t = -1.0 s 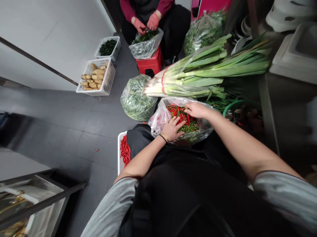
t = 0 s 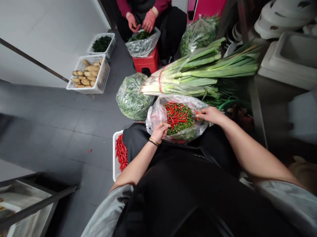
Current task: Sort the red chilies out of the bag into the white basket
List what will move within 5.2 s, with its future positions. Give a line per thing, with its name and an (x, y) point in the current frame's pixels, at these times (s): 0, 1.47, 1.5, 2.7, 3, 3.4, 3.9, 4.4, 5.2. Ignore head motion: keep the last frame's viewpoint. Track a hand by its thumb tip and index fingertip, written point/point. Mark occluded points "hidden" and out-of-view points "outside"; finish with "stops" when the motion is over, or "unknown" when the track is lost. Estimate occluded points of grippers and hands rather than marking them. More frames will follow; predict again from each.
handful of red chilies: (164, 126) (167, 124) (167, 124) (178, 130) (172, 131) (174, 121) (171, 121) (174, 120) (163, 126)
left hand: (171, 124)/(170, 126) (177, 129)/(176, 133) (174, 126)/(173, 129) (182, 122)/(178, 130) (178, 126)/(175, 130) (181, 120)/(177, 121) (173, 114)/(172, 120) (183, 120)/(180, 123) (168, 122)/(167, 123)
right hand: (195, 115)/(198, 118) (183, 126)/(185, 124) (181, 125)/(183, 122) (179, 153)/(186, 156) (190, 122)/(189, 119) (184, 121)/(182, 118) (178, 126)/(177, 128) (182, 117)/(183, 118) (179, 123)/(176, 124)

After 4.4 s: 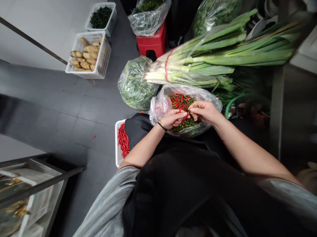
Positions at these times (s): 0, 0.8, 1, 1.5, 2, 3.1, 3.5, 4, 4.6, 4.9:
handful of red chilies: (180, 114) (166, 119) (157, 119) (168, 127) (171, 118) (174, 122) (164, 125) (178, 114) (178, 125) (177, 131)
left hand: (190, 114)/(186, 117) (173, 115)/(171, 116) (169, 118)/(164, 117) (175, 122)/(175, 125) (182, 115)/(176, 120) (184, 127)/(177, 127) (168, 127)/(170, 124) (187, 116)/(182, 115) (186, 132)/(177, 130) (187, 134)/(179, 135)
right hand: (189, 111)/(189, 111) (183, 117)/(180, 116) (189, 113)/(190, 114) (181, 114)/(185, 116) (177, 124)/(183, 124) (180, 120)/(184, 122) (175, 111)/(176, 108) (181, 106)/(185, 110) (181, 121)/(186, 125) (179, 125)/(183, 130)

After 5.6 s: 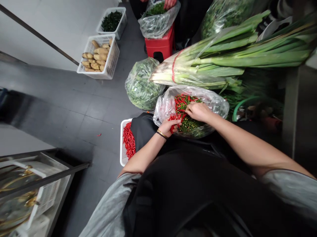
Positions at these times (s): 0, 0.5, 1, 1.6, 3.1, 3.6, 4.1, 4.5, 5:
handful of red chilies: (174, 122) (177, 121) (127, 131) hidden hidden hidden hidden hidden hidden
handful of red chilies: hidden hidden hidden (185, 134) (183, 129) (179, 124) (177, 117) (167, 115) (183, 112)
left hand: (182, 122)/(181, 120) (184, 123)/(180, 121) (132, 128)/(126, 129) (198, 129)/(191, 131) (196, 134)/(190, 136) (188, 122)/(184, 121) (190, 115)/(185, 117) (177, 108)/(174, 114) (189, 114)/(187, 112)
right hand: (185, 112)/(187, 114) (187, 127)/(189, 130) (191, 98)/(189, 99) (191, 124)/(191, 126) (190, 126)/(193, 132) (196, 115)/(197, 118) (190, 115)/(190, 116) (198, 111)/(196, 113) (189, 109)/(189, 111)

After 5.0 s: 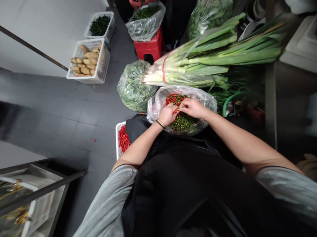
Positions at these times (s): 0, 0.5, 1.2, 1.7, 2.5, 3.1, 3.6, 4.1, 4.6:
handful of red chilies: (175, 111) (167, 109) (173, 124) (167, 117) (160, 115) (163, 118) (169, 113) (174, 119) (164, 118)
left hand: (180, 112)/(178, 111) (177, 111)/(173, 109) (180, 125)/(175, 125) (178, 112)/(172, 116) (168, 107)/(165, 113) (169, 111)/(165, 113) (180, 107)/(175, 110) (183, 119)/(178, 121) (167, 114)/(166, 115)
right hand: (180, 107)/(180, 109) (179, 110)/(179, 111) (180, 134)/(185, 137) (181, 115)/(181, 115) (175, 116)/(174, 116) (178, 110)/(178, 109) (177, 107)/(178, 108) (180, 128)/(185, 134) (189, 112)/(187, 113)

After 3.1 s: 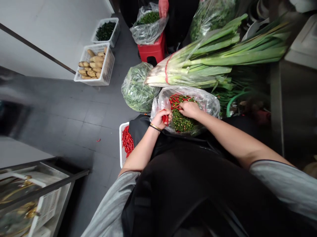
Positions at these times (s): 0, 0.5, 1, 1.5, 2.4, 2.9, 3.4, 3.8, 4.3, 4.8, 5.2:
handful of red chilies: (165, 118) (171, 112) (176, 119) (166, 117) (174, 116) (169, 111) (177, 112) (175, 122) (174, 120) (173, 119) (170, 122)
left hand: (171, 110)/(168, 113) (182, 106)/(177, 110) (185, 118)/(180, 121) (169, 114)/(168, 115) (181, 106)/(179, 111) (178, 102)/(175, 107) (186, 107)/(182, 107) (182, 116)/(178, 120) (181, 114)/(180, 114) (180, 118)/(177, 119) (174, 121)/(174, 120)
right hand: (180, 110)/(180, 109) (179, 107)/(181, 108) (182, 127)/(187, 134) (191, 112)/(190, 113) (184, 109)/(185, 110) (186, 113)/(192, 115) (184, 107)/(183, 109) (180, 132)/(184, 134) (187, 115)/(188, 116) (179, 116)/(184, 122) (176, 110)/(176, 102)

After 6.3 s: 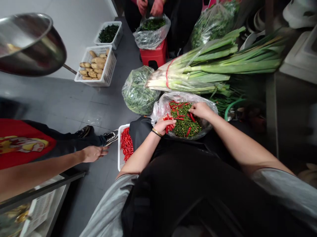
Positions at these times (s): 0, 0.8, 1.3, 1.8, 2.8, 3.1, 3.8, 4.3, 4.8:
handful of red chilies: (169, 124) (175, 125) (173, 126) (178, 123) (128, 160) (128, 160) hidden hidden hidden
small bunch of red chilies: hidden hidden hidden hidden hidden hidden (185, 127) (173, 122) (174, 123)
left hand: (177, 121)/(173, 121) (182, 123)/(179, 118) (182, 122)/(180, 122) (182, 120)/(180, 118) unknown
right hand: (186, 112)/(190, 113) (186, 118)/(188, 118) (186, 122)/(186, 121) (184, 122)/(186, 120) unknown

